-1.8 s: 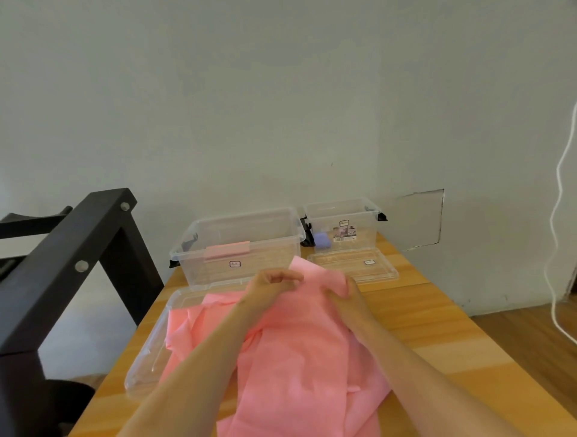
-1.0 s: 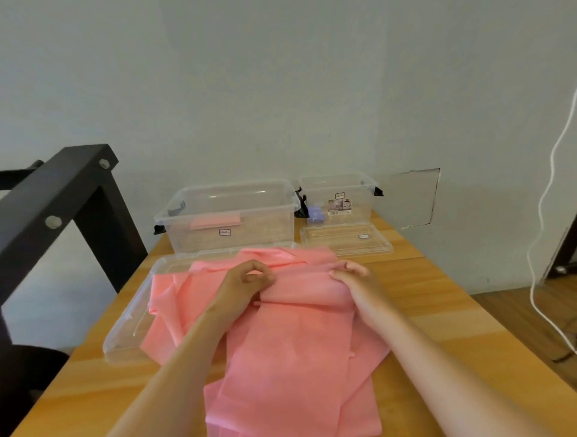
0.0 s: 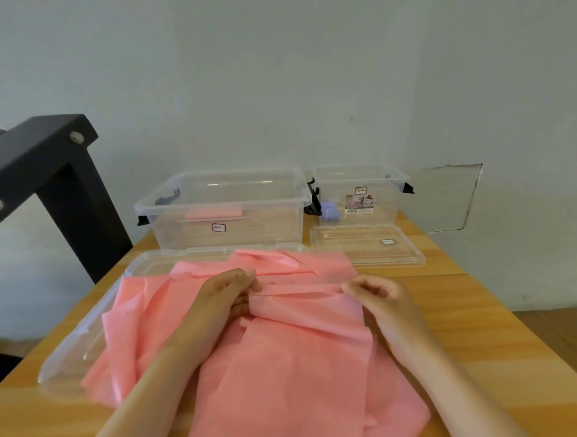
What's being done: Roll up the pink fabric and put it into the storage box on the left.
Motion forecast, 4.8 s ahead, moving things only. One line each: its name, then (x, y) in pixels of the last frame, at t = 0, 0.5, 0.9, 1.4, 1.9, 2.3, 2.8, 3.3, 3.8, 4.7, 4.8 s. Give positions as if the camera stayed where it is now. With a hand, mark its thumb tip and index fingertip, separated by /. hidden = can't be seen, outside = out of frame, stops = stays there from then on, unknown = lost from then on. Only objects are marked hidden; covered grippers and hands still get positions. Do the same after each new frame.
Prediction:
left hand: (256, 272)/(260, 290) (264, 289)/(266, 278) (265, 287)/(262, 289) (248, 286)/(259, 281) (266, 291)/(268, 280) (271, 284)/(266, 282) (264, 293)/(265, 276) (259, 285)/(257, 280) (262, 288)/(271, 288) (253, 288)/(262, 287) (253, 288)/(261, 285)
right hand: (338, 284)/(337, 292) (334, 301)/(332, 286) (341, 290)/(341, 290) (355, 282)/(348, 287) (346, 285)/(342, 281) (348, 281)/(345, 280) (344, 291)/(344, 281) (347, 283)/(349, 280) (344, 286)/(341, 285) stops

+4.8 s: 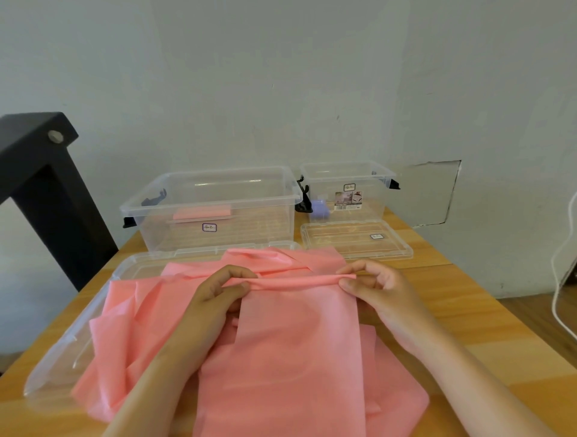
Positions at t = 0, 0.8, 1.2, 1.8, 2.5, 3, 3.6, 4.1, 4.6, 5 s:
left hand: (249, 286)/(258, 282) (257, 284)/(258, 288) (260, 285)/(261, 278) (259, 285)/(262, 282) (259, 284)/(263, 283) (251, 278)/(261, 281) (263, 293)/(263, 284) (262, 295)/(258, 287) (265, 289)/(270, 284) (261, 288)/(267, 286)
right hand: (337, 282)/(335, 277) (334, 286)/(333, 285) (332, 286)/(334, 278) (332, 285)/(333, 280) (332, 289)/(329, 280) (332, 287)/(328, 278) (333, 294)/(332, 283) (330, 290)/(327, 279) (328, 290)/(331, 281) (327, 294)/(332, 283)

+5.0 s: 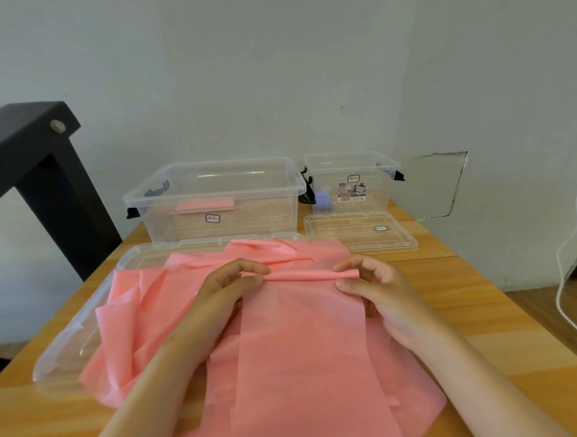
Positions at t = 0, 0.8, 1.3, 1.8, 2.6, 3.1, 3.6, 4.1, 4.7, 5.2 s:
right hand: (331, 284)/(336, 273) (328, 284)/(332, 274) (329, 282)/(329, 274) (331, 285)/(328, 270) (331, 280)/(331, 272) (330, 280)/(331, 273) (330, 284)/(332, 271) (333, 286)/(331, 270) (329, 284)/(333, 271) (337, 270)/(347, 269)

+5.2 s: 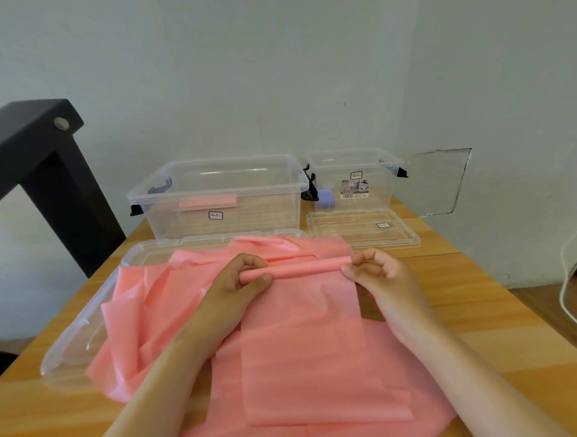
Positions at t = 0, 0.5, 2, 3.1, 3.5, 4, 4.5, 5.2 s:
left hand: (270, 274)/(268, 270) (274, 274)/(266, 274) (273, 274)/(267, 274) (275, 278)/(279, 271) (278, 285)/(275, 273) (274, 280)/(275, 272) (274, 280)/(276, 271) (276, 287)/(275, 275)
right hand: (341, 267)/(350, 265) (336, 269)/(345, 260) (330, 280)/(328, 268) (329, 286)/(328, 273) (330, 281)/(332, 271) (329, 280)/(331, 274) (329, 286)/(330, 275) (327, 290)/(328, 278)

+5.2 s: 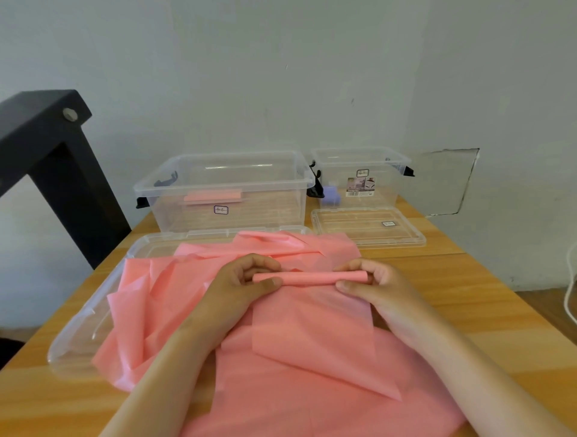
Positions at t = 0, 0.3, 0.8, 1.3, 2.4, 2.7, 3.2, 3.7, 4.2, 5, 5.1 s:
pink fabric strip: (314, 338) (314, 335) (317, 337) (317, 338) (318, 330) (320, 330) (318, 331) (317, 330) (318, 333) (317, 328) (318, 326)
left hand: (281, 282)/(280, 270) (279, 277)/(280, 267) (281, 280)/(285, 272) (290, 285)/(288, 272) (283, 274)/(282, 263) (288, 271)/(288, 269) (297, 276)/(290, 273) (294, 279)/(284, 270) (289, 273)/(285, 266) (286, 265)/(279, 258) (286, 261)/(279, 256)
right hand: (332, 286)/(333, 275) (333, 281)/(334, 272) (331, 286)/(333, 274) (330, 289)/(334, 277) (333, 276)/(337, 266) (335, 278)/(339, 267) (335, 281)/(339, 265) (331, 281)/(338, 258) (328, 286)/(338, 263) (336, 274)/(344, 260) (340, 271)/(347, 256)

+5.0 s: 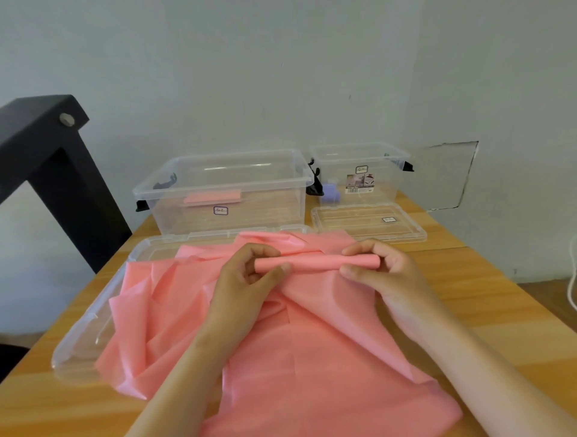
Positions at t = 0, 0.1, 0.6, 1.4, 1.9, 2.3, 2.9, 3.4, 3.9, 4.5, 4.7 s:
pink fabric strip: (320, 326) (321, 324) (323, 329) (318, 330) (315, 331) stops
left hand: (287, 264)/(280, 257) (286, 260)/(279, 255) (284, 263)/(286, 265) (287, 266)/(281, 258) (291, 271)/(278, 258) (294, 278)/(278, 262) (295, 277)/(281, 262) (292, 278)/(282, 261) (289, 270)/(278, 261) (291, 273)/(280, 258) (295, 277)/(290, 271)
right hand: (337, 272)/(345, 258) (341, 268)/(348, 253) (337, 268)/(346, 254) (335, 267)/(340, 257) (334, 274)/(340, 261) stops

